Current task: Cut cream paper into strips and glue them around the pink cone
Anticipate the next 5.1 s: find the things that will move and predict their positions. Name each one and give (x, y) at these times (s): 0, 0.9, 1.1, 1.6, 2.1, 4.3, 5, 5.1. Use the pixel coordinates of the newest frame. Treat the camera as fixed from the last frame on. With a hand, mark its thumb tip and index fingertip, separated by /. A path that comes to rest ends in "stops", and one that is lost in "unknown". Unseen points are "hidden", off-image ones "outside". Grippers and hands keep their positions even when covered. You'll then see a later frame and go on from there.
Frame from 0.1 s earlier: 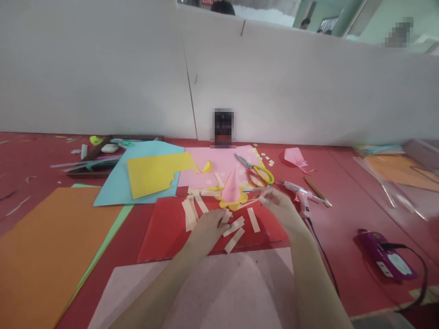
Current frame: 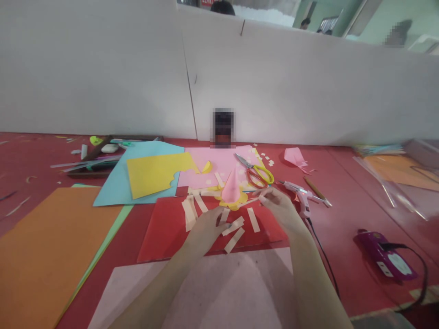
pink glue gun: (301, 195) (301, 195) (301, 195) (301, 195) (301, 195) (279, 186) (257, 196) (256, 196)
cream paper strip: (250, 202) (235, 209) (235, 210) (236, 210) (228, 225) (227, 220) stops
cream paper strip: (224, 216) (219, 240) stops
left hand: (227, 222)/(229, 217) (224, 209)/(226, 210) (227, 212)/(226, 226) (228, 213)/(230, 222) (234, 173)/(237, 168) (219, 209)/(223, 208) (222, 213)/(226, 212) (222, 213)/(226, 211)
right hand: (260, 198)/(262, 200) (246, 201)/(248, 202) (245, 201)/(247, 202) (240, 201)/(241, 204) (229, 215)/(232, 219) (283, 196)/(284, 194) (257, 210)/(264, 203) (258, 210)/(265, 203)

